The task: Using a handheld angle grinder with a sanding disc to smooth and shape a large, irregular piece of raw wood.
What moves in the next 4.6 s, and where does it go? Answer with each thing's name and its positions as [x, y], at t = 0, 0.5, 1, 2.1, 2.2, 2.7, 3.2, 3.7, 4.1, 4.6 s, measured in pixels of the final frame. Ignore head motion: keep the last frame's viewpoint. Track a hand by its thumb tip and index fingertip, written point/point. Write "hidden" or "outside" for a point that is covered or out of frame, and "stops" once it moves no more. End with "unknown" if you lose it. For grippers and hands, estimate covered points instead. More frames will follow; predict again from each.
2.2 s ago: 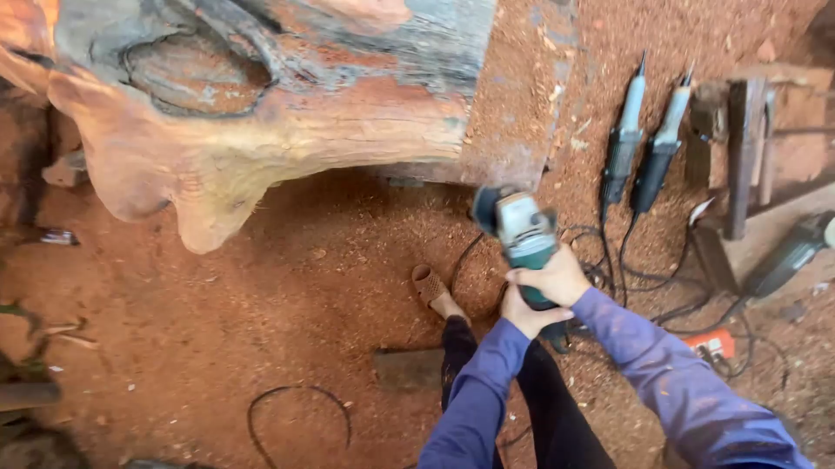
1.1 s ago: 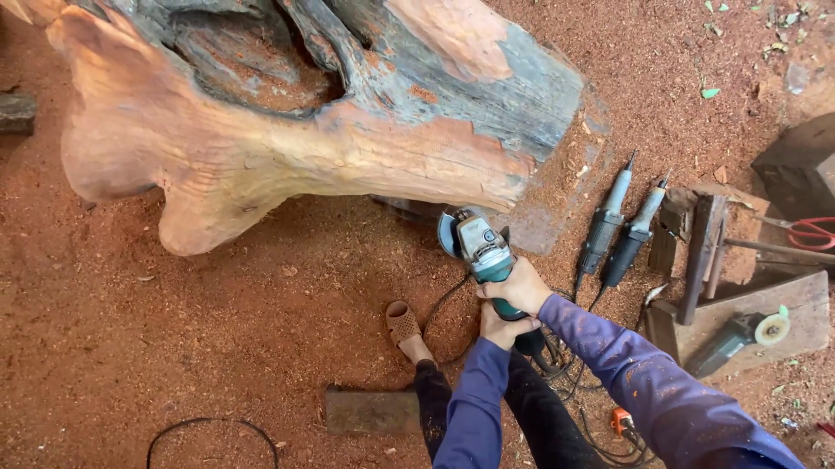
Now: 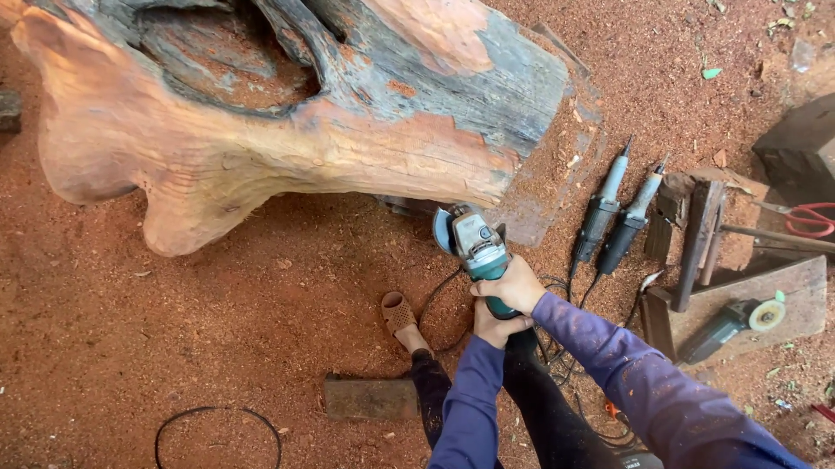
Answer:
teal and silver angle grinder with sanding disc: [485, 258] [518, 287] [405, 254] [391, 234] [402, 234] [399, 257] [259, 278] [274, 259] [264, 269] [269, 261]
left hand: [537, 321]/[516, 291] [564, 354]/[534, 314] [470, 320]/[444, 288] [416, 316]/[405, 287] [423, 319]/[413, 291] [425, 328]/[410, 295] [308, 322]/[290, 307] [304, 307]/[292, 292] stops
right hand: [465, 287]/[478, 273] [484, 318]/[500, 287] [391, 292]/[401, 274] [357, 267]/[375, 242] [364, 262]/[383, 238] [369, 299]/[380, 271] [240, 315]/[248, 289] [258, 299]/[267, 274] [255, 306]/[258, 280] [261, 299]/[264, 274]

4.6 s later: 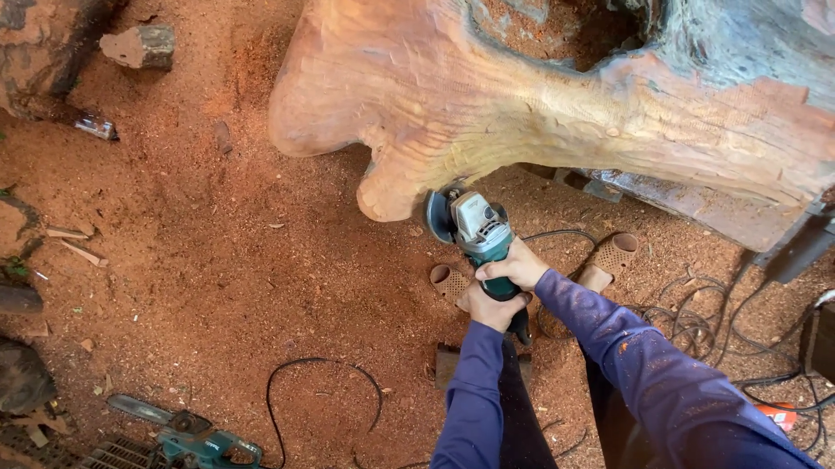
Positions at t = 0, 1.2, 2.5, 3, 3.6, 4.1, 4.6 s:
teal and silver angle grinder with sanding disc: [487, 238] [498, 231] [498, 199] [544, 190] [628, 192] [694, 194] [711, 225]
left hand: [530, 290]/[511, 274] [535, 287]/[515, 268] [539, 284]/[521, 259] [568, 286]/[555, 255] [649, 304]/[631, 272] [709, 319]/[687, 284] [701, 332]/[683, 296]
right hand: [475, 279]/[475, 251] [484, 271]/[486, 241] [467, 236]/[482, 216] [505, 221]/[521, 214] [591, 223]/[599, 222] [656, 226]/[654, 224] [685, 255]/[694, 245]

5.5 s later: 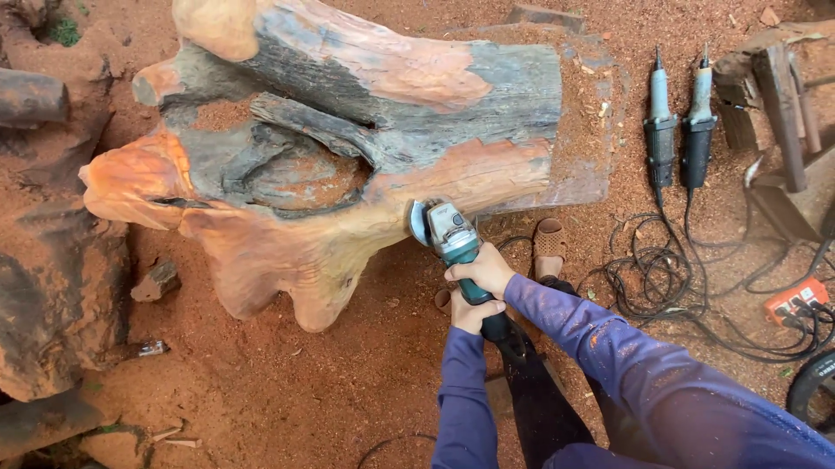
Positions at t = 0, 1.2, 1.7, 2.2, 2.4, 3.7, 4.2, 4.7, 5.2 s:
teal and silver angle grinder with sanding disc: [457, 244] [474, 241] [463, 258] [521, 245] [503, 246] [520, 177] [527, 171] [518, 191] [542, 180]
left hand: [507, 306]/[490, 286] [525, 303]/[508, 282] [518, 305]/[498, 287] [554, 304]/[537, 284] [546, 298]/[525, 276] [572, 248]/[554, 227] [571, 246]/[554, 226] [570, 254]/[551, 231] [584, 250]/[565, 226]
right hand: [442, 274]/[454, 265] [460, 269]/[472, 260] [452, 288]/[458, 273] [498, 273]/[507, 260] [488, 273]/[492, 258] [496, 211]/[512, 203] [502, 206]/[514, 192] [497, 219]/[508, 206] [517, 213]/[529, 196]

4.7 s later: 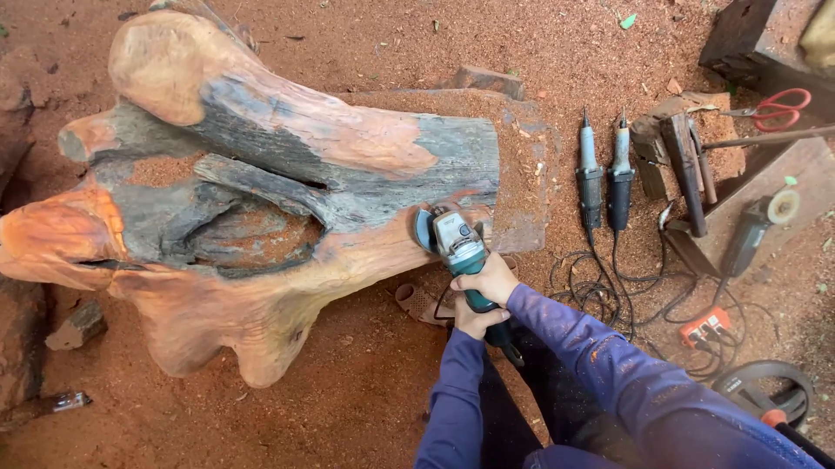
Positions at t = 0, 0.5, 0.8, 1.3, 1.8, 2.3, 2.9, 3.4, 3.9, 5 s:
teal and silver angle grinder with sanding disc: [465, 254] [485, 246] [496, 235] [451, 263] [473, 252] [492, 247] [507, 246] [464, 265] [492, 251] [489, 266]
left hand: [511, 314]/[495, 290] [523, 311]/[507, 287] [527, 309]/[513, 287] [502, 320]/[478, 298] [520, 315]/[504, 293] [536, 308]/[519, 286] [540, 314]/[526, 293] [515, 324]/[491, 301] [536, 316]/[521, 295] [539, 327]/[521, 301]
right hand: [445, 283]/[456, 269] [463, 278]/[474, 259] [473, 266]/[484, 251] [437, 294]/[446, 277] [457, 284]/[464, 270] [473, 278]/[481, 263] [486, 277]/[496, 260] [452, 293]/[461, 284] [473, 280]/[481, 265] [477, 295]/[488, 284]

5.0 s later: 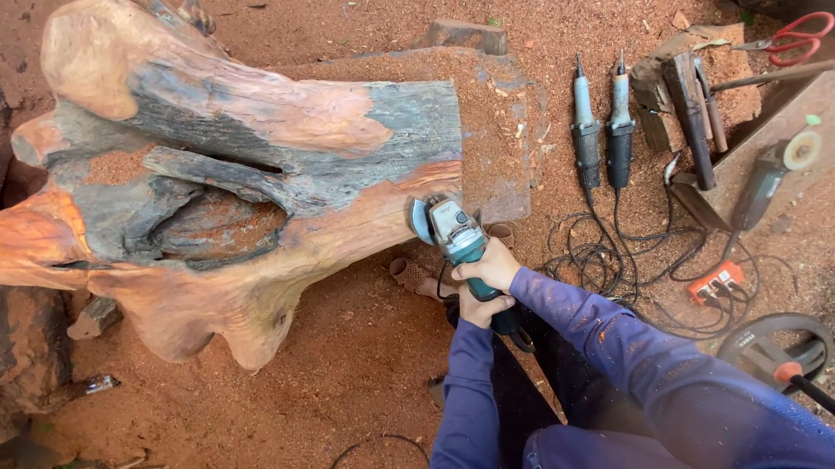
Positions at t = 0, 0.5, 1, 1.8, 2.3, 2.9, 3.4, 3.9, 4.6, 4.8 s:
teal and silver angle grinder with sanding disc: [462, 241] [467, 233] [468, 247] [316, 259] [308, 257] [301, 238] [285, 219] [299, 229] [302, 214] [307, 209]
left hand: [516, 301]/[497, 275] [518, 294]/[502, 271] [520, 307]/[496, 281] [382, 304]/[363, 288] [376, 300]/[361, 284] [370, 279]/[353, 265] [366, 252]/[349, 240] [377, 247]/[357, 242] [389, 232]/[371, 228] [396, 230]/[383, 226]
right hand: [448, 273]/[461, 261] [452, 264]/[460, 246] [448, 283]/[457, 261] [300, 292]/[313, 279] [287, 291]/[302, 274] [287, 273]/[306, 263] [264, 264]/[283, 241] [293, 272]/[309, 251] [292, 262]/[304, 242] [294, 261]/[305, 238]

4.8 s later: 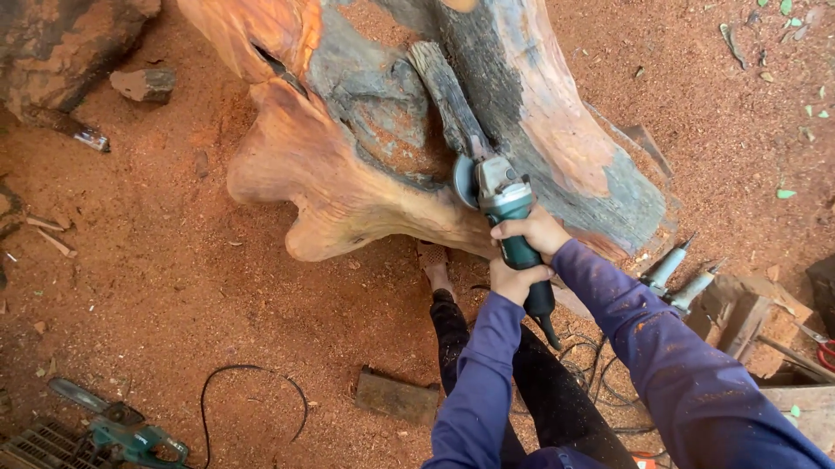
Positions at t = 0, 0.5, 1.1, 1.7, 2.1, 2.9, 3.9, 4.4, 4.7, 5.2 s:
teal and silver angle grinder with sanding disc: [506, 201] [495, 225] [514, 226] [538, 259] [537, 287] [512, 269] [484, 212] [472, 223] [457, 231] [463, 234]
left hand: [553, 273]/[535, 258] [547, 290]/[529, 274] [544, 304]/[530, 283] [545, 321]/[529, 297] [516, 298]/[525, 277] [541, 349]/[514, 296] [535, 283]/[515, 262] [521, 295]/[504, 274] [506, 299]/[493, 283] [500, 313]/[487, 293]
right hand: [479, 235]/[489, 222] [475, 258]/[483, 251] [488, 257]/[497, 242] [499, 297]/[511, 262] [505, 321]/[518, 287] [486, 297]/[498, 276] [470, 244]/[481, 235] [449, 254]/[468, 242] [438, 264]/[451, 249] [441, 259]/[457, 253]

